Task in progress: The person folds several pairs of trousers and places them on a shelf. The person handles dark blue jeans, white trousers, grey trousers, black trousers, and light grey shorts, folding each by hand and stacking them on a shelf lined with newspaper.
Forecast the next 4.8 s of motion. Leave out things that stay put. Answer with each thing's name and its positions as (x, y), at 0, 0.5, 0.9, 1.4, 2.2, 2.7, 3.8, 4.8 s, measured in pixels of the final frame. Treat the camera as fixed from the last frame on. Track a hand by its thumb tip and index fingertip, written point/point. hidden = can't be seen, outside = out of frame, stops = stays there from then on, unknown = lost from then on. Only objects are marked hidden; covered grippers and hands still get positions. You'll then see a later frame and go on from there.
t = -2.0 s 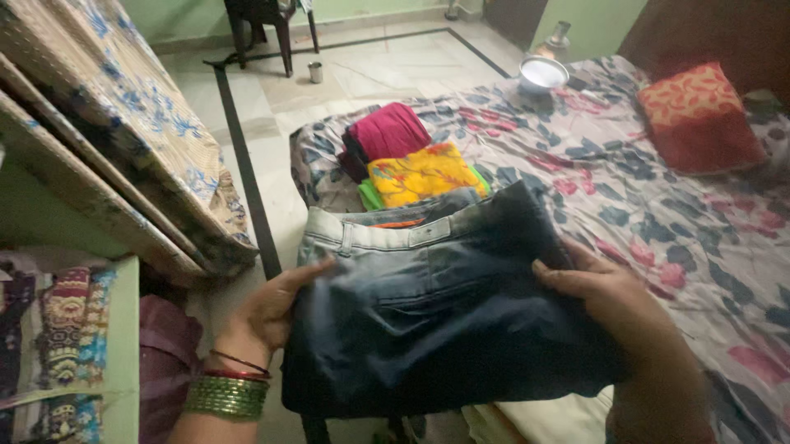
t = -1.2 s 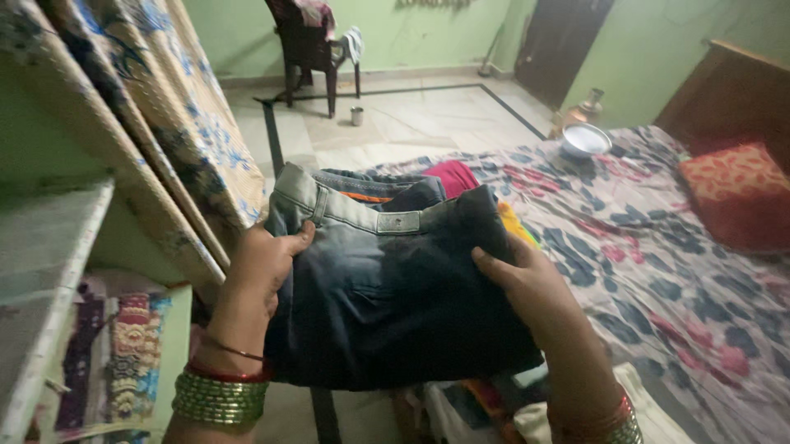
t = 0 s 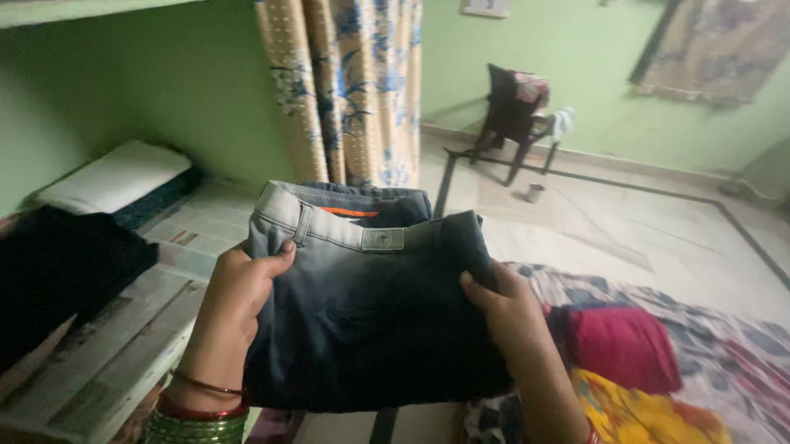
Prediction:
dark blue jeans: (377, 314) (260, 257) (144, 229) (32, 198) outside outside outside outside
left hand: (295, 249)/(294, 246) (186, 222)/(187, 215) (74, 206)/(79, 210) outside outside outside outside outside
right hand: (463, 277)/(461, 267) (349, 218)/(355, 218) (240, 186)/(248, 182) (132, 151)/(152, 145) outside outside outside/(23, 197) outside/(4, 146)

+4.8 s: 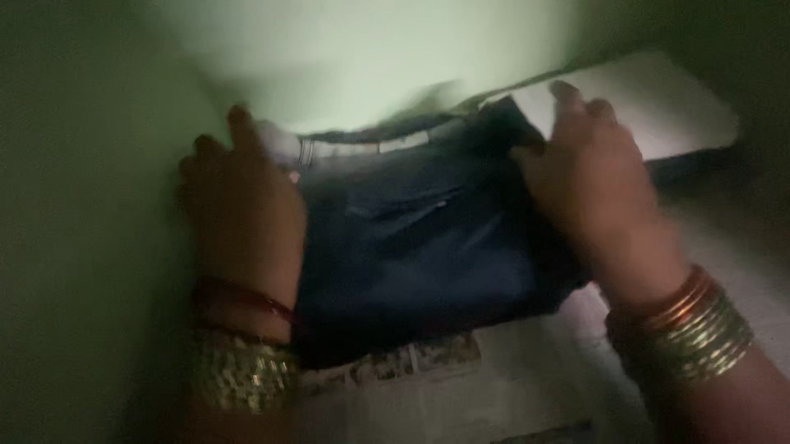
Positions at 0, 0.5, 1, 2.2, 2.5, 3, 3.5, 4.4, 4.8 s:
dark blue jeans: (413, 234) (391, 231) (389, 239) (418, 244) (409, 236) (425, 228) stops
left hand: (283, 175)/(227, 119) (384, 184)/(370, 161) (388, 185)/(334, 163) (405, 358)/(434, 241) (409, 365)/(430, 237) (456, 324)/(471, 246) (519, 353)/(551, 287) outside unknown
right hand: (523, 145)/(561, 86) (387, 186)/(395, 157) (420, 189)/(441, 142) (467, 335)/(448, 232) (463, 325)/(443, 229) (533, 319)/(504, 273) (582, 357)/(584, 312) outside unknown

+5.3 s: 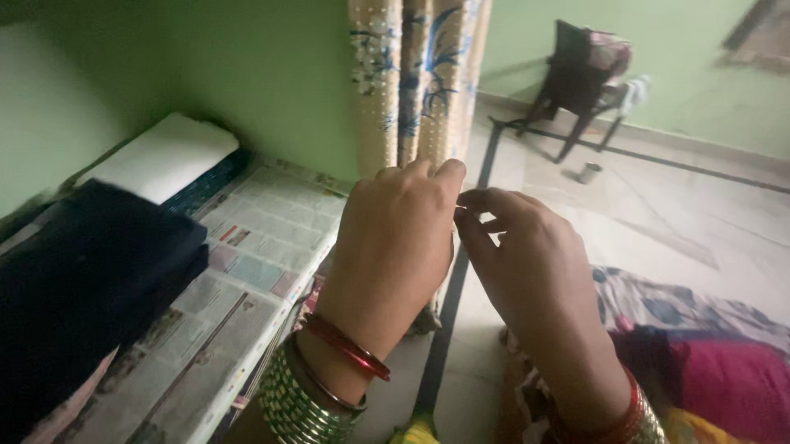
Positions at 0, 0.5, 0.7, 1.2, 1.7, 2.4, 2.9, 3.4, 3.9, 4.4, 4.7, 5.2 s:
left hand: (440, 196)/(446, 188) (456, 285)/(465, 271) (483, 309)/(498, 292) (590, 416)/(604, 397) outside outside outside outside outside outside outside outside
right hand: (464, 220)/(461, 203) (476, 313)/(485, 296) (501, 349)/(514, 322) outside outside outside outside outside outside outside outside outside

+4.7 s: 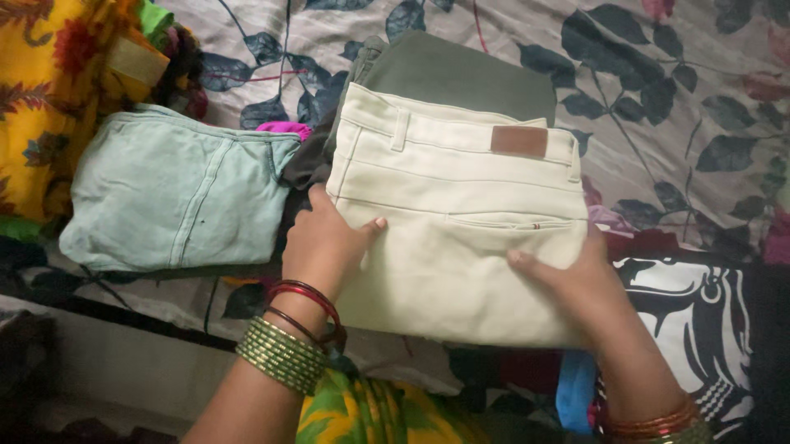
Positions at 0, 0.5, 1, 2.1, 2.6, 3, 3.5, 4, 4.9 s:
white trousers with brown patch: (454, 222) (466, 240) (553, 305) outside hidden hidden hidden hidden hidden
left hand: (384, 224)/(319, 191) (366, 210)/(322, 223) (315, 228)/(404, 254) unknown
right hand: (514, 254)/(578, 223) (542, 288)/(552, 244) unknown

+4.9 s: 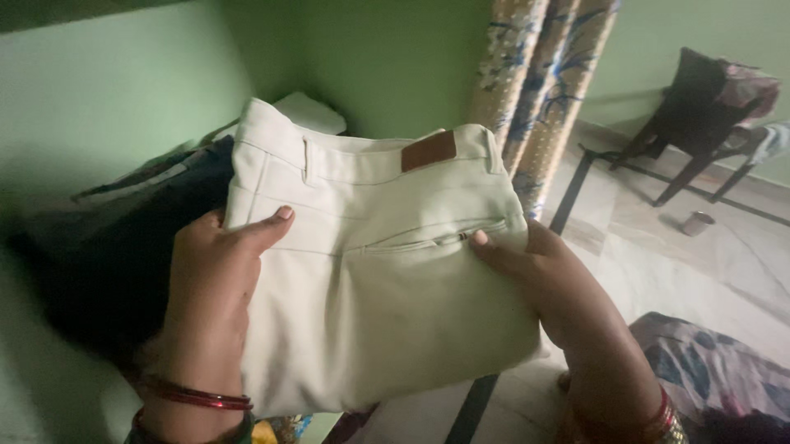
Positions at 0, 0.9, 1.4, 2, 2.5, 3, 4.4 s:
white trousers with brown patch: (383, 265) (212, 202) (112, 153) (103, 209) (79, 230) (72, 227) (156, 212)
left hand: (289, 213)/(286, 208) (31, 143)/(39, 156) outside outside (79, 167)/(41, 148) (79, 157)/(39, 135) (152, 153)/(122, 125)
right hand: (476, 234)/(487, 236) (271, 134)/(297, 152) (192, 68)/(213, 97) (157, 114)/(174, 134) (112, 167)/(104, 140) (93, 169)/(116, 123) (176, 165)/(169, 147)

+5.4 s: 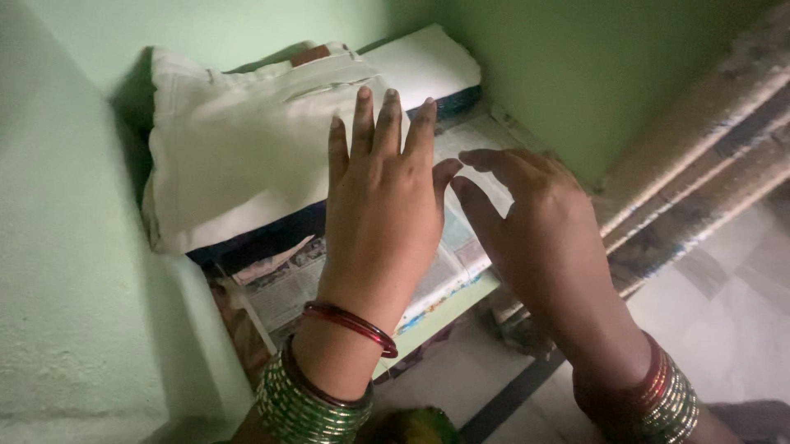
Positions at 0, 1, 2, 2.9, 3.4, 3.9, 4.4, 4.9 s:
left hand: (446, 163)/(423, 103) (783, 164)/(764, 79) outside outside unknown
right hand: (459, 185)/(471, 158) outside outside outside unknown

